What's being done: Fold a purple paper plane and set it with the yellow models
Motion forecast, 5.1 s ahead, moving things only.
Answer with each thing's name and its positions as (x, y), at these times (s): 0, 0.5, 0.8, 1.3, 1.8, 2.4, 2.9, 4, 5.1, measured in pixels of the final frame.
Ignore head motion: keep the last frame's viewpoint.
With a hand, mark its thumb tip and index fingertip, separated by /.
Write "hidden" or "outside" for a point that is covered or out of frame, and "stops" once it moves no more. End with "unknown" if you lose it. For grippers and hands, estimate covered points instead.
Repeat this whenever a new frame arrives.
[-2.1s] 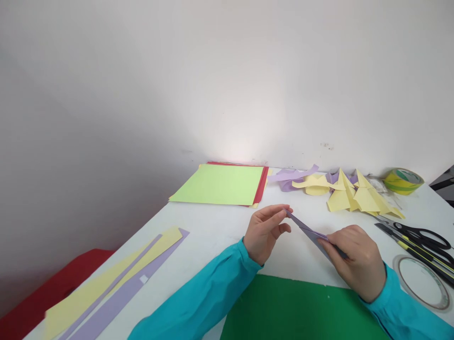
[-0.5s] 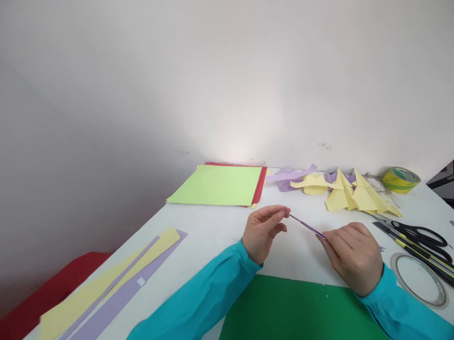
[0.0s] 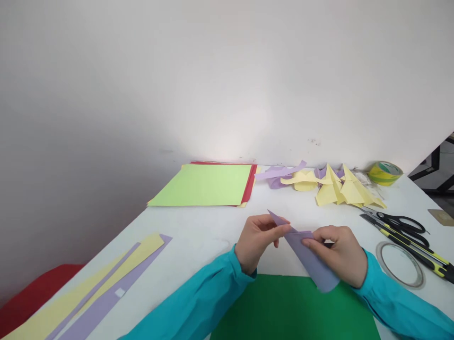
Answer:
purple paper plane: (306, 251) (317, 265) (321, 286) (317, 284) (317, 278) (308, 279) (309, 277) (303, 258) (307, 266)
left hand: (290, 224)/(289, 225) (289, 230)/(285, 235) (278, 238)/(282, 237) (314, 313)/(306, 278) (313, 310)/(306, 278) (301, 299)/(303, 280) (292, 275)/(299, 260) (283, 256)/(286, 265) (287, 265)/(293, 254)
right hand: (305, 238)/(312, 252) (302, 251)/(317, 254) (303, 274)/(321, 271) (308, 266)/(316, 268) (331, 243)/(339, 244) (308, 272)/(310, 262) (310, 274)/(305, 258) (314, 272)/(307, 252) (306, 273)/(302, 247)

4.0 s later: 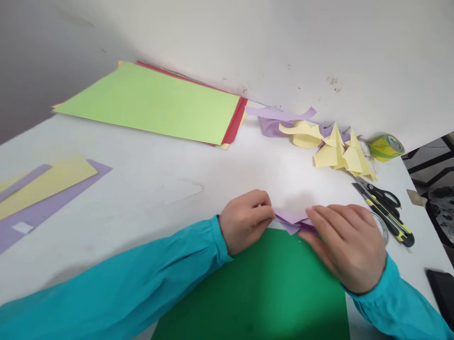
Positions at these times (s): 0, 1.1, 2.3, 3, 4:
purple paper plane: (298, 219) (295, 224) (295, 214) (295, 211) (305, 247)
left hand: (274, 214)/(275, 222) (273, 221)/(281, 211) (278, 220)/(285, 214) (281, 216)/(286, 214) (294, 224)/(302, 195)
right hand: (308, 234)/(306, 214) (293, 230)/(292, 206) (300, 220)/(296, 212) (299, 221)/(293, 213) (309, 226)/(306, 212)

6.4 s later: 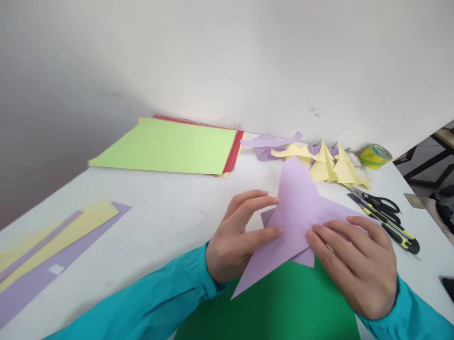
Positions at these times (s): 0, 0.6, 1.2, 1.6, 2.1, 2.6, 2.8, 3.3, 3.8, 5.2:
purple paper plane: (294, 227) (290, 230) (306, 221) (301, 218) (298, 215) (299, 214) (299, 217) (298, 220) (298, 215) (293, 215)
left hand: (272, 235)/(286, 232) (265, 246)/(283, 228) (269, 237)/(280, 225) (281, 243)/(280, 245) (287, 239)/(282, 243) (285, 235)/(283, 243) (285, 239)/(282, 247) (285, 241)/(285, 245) (285, 233)/(284, 240) (264, 235)/(268, 240)
right hand: (322, 249)/(307, 238) (319, 264)/(302, 247) (312, 243)/(308, 240) (303, 249)/(295, 239) (303, 239)/(299, 242) unknown

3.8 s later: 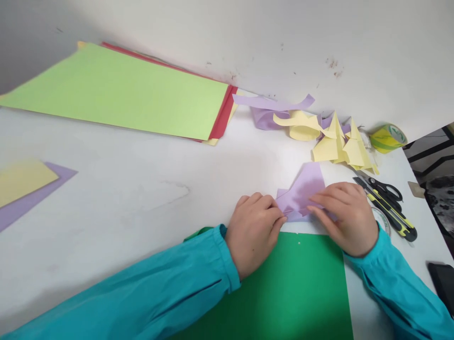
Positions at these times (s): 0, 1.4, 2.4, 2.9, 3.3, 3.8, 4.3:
purple paper plane: (302, 198) (294, 197) (299, 241) (293, 232) (298, 237) (307, 266) (313, 272)
left hand: (285, 217)/(282, 224) (260, 217)/(264, 223) (300, 216)/(294, 211) (300, 212)/(296, 210) (300, 212)/(294, 214) (308, 233)/(307, 231) (309, 225)/(290, 221)
right hand: (307, 209)/(307, 203) (288, 208)/(297, 210) unknown

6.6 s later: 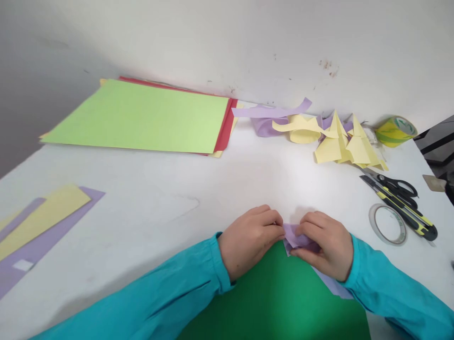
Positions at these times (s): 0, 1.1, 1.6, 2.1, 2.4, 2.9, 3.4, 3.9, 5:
purple paper plane: (298, 241) (314, 232) (303, 231) (316, 236) (311, 234) (303, 237) (301, 236) (295, 236) (297, 239)
left hand: (285, 233)/(288, 238) (289, 242)/(290, 242) (290, 243)/(291, 242) (280, 232)/(287, 241) (279, 231)/(287, 241) (283, 228)/(289, 238) (275, 226)/(279, 239) (268, 225)/(266, 237) (258, 234)/(263, 228)
right hand: (292, 251)/(296, 240) (325, 266)/(311, 248) (309, 239)/(303, 240) (329, 230)/(329, 232) (318, 235)/(313, 215) (296, 227)/(308, 229) (293, 227)/(305, 221) (288, 224)/(303, 222) (297, 228)/(314, 233)

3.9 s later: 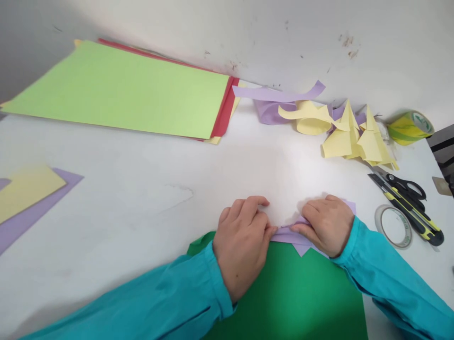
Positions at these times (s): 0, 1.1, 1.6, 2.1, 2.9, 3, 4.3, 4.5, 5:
purple paper plane: (298, 235) (300, 239) (300, 238) (300, 238) (304, 241) (304, 242) (307, 238) (308, 236) (309, 233)
left hand: (269, 223)/(266, 235) (258, 232)/(263, 226) (272, 232)/(274, 237) (267, 234)/(269, 245) (286, 232)/(268, 222) (286, 232)/(272, 225) (283, 226)/(280, 225) (283, 222)/(282, 222) (282, 225)/(279, 220)
right hand: (291, 222)/(306, 220) (300, 227)/(317, 233) (302, 230)/(318, 238) (301, 230)/(316, 236) (306, 235)/(319, 247) (305, 239)/(318, 250) (311, 238)/(320, 247) (311, 237)/(320, 246) (313, 235)/(320, 246)

